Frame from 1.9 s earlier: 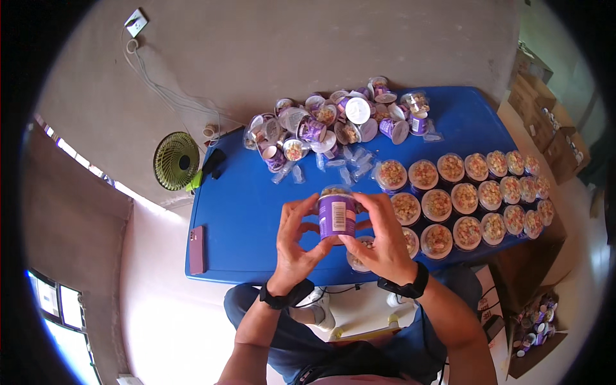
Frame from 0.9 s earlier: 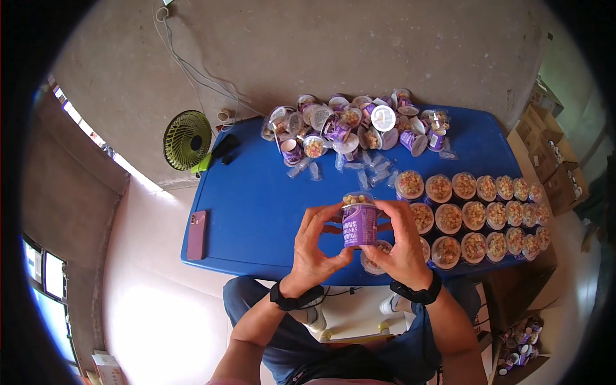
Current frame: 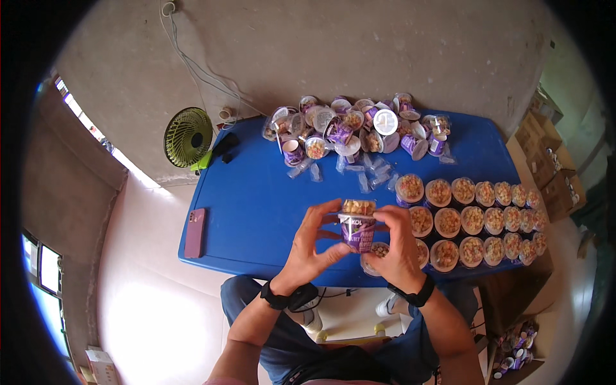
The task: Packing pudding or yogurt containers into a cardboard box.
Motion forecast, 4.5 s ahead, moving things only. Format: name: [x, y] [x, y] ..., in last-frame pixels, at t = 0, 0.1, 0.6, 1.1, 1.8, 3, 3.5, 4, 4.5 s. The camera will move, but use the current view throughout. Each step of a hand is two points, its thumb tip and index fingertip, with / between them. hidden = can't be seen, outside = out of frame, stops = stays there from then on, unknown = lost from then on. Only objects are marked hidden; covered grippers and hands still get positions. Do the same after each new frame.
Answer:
purple yogurt cup with cereal dome lid: [358, 226] [351, 230] [349, 210] [380, 226] stops
purple yogurt cup: [339, 133] [339, 133] [339, 133] [339, 133] [339, 133] [339, 133] [334, 131] [332, 186] [337, 232]
small spoon in clear wrapper: hidden hidden hidden hidden hidden [388, 211] [403, 206] [400, 205] [382, 209]
left hand: [355, 251]/[341, 203] [354, 247]/[342, 205] [357, 229]/[345, 194] [365, 232]/[375, 198] [337, 180]/[337, 173] [382, 226]/[389, 215] [342, 139]/[315, 118] [337, 199]/[326, 173] [336, 255]/[338, 235]
right hand: [365, 248]/[377, 213] [361, 252]/[370, 222] [438, 192]/[439, 183] [441, 190]/[440, 187] [434, 191]/[432, 189] [391, 218]/[392, 205] [410, 206]/[413, 197] [408, 207]/[409, 200] [393, 212]/[392, 205]

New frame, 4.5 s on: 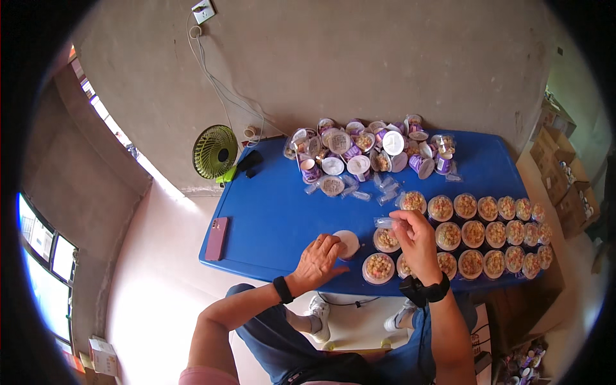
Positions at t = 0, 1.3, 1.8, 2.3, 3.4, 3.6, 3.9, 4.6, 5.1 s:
clear dome lid filled with cereal: [331, 185] [331, 185] [326, 187] [332, 227] [321, 246] [319, 245] [322, 246] [324, 247] [319, 244]
small spoon in clear wrapper: [384, 222] [340, 249] [340, 249] [340, 249] hidden hidden hidden hidden hidden
left hand: [343, 265]/[345, 246] [326, 232]/[329, 224] [322, 206]/[328, 198] [325, 227]/[336, 221] [336, 245]/[341, 237] unknown
right hand: [394, 225]/[394, 218] [379, 236]/[381, 226] [380, 235]/[382, 229] [349, 244]/[358, 207] [351, 261]/[349, 230] [351, 262]/[350, 230] [349, 264]/[349, 232] [346, 265]/[349, 233] [344, 264]/[344, 232]

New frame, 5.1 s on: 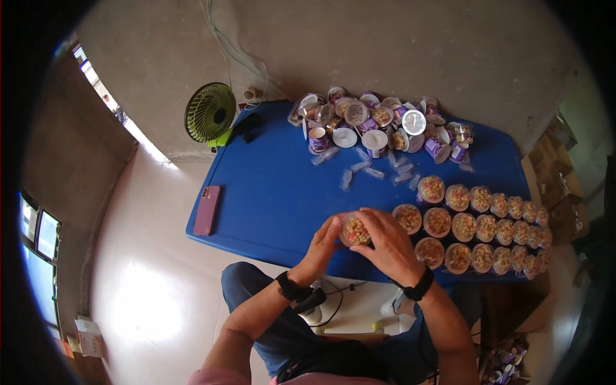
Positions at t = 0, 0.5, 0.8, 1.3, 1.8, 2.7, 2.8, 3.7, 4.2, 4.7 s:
purple yogurt cup: hidden [373, 210] [388, 214] [387, 223] [385, 219] [379, 208] [380, 211] [377, 215] [377, 222] [377, 223]
clear dome lid filled with cereal: [355, 230] [376, 235] [387, 239] [386, 245] [385, 238] [379, 226] [378, 232] [374, 234] [371, 242] [372, 245]
left hand: [339, 222]/[351, 217] [353, 215]/[364, 195] [373, 206]/[388, 199] [377, 218]/[386, 216] [362, 208]/[379, 210] [361, 202]/[375, 204] [357, 199]/[373, 204] [361, 204]/[379, 204] [361, 204]/[384, 211] [367, 209]/[384, 210]
right hand: [356, 248]/[361, 212] [392, 217]/[383, 205] [400, 218]/[396, 212] [389, 232]/[392, 218] [393, 223]/[391, 211] [395, 214]/[383, 213] [396, 215]/[386, 213] [392, 219]/[382, 217] [382, 229]/[382, 219] [386, 227]/[380, 221]

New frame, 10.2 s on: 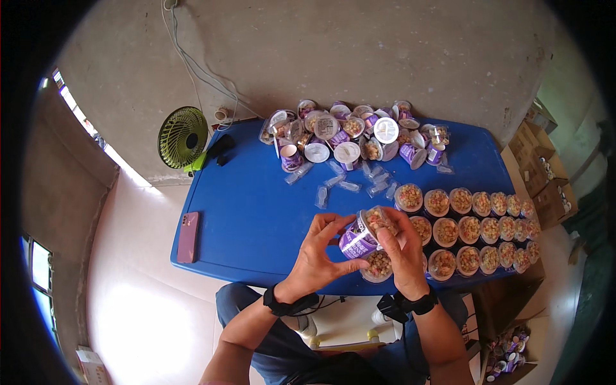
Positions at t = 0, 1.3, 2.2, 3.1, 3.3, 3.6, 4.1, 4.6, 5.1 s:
clear dome lid filled with cereal: [380, 222] [361, 204] [358, 203] stops
left hand: [367, 264]/[354, 215] [354, 251]/[340, 206] [352, 250]/[342, 207] [345, 249]/[341, 209] [351, 249]/[338, 205] [344, 251]/[340, 209] [346, 249]/[340, 207] [348, 250]/[338, 204] [348, 247]/[342, 207]
right hand: [379, 232]/[381, 210] [360, 251]/[383, 214] stops

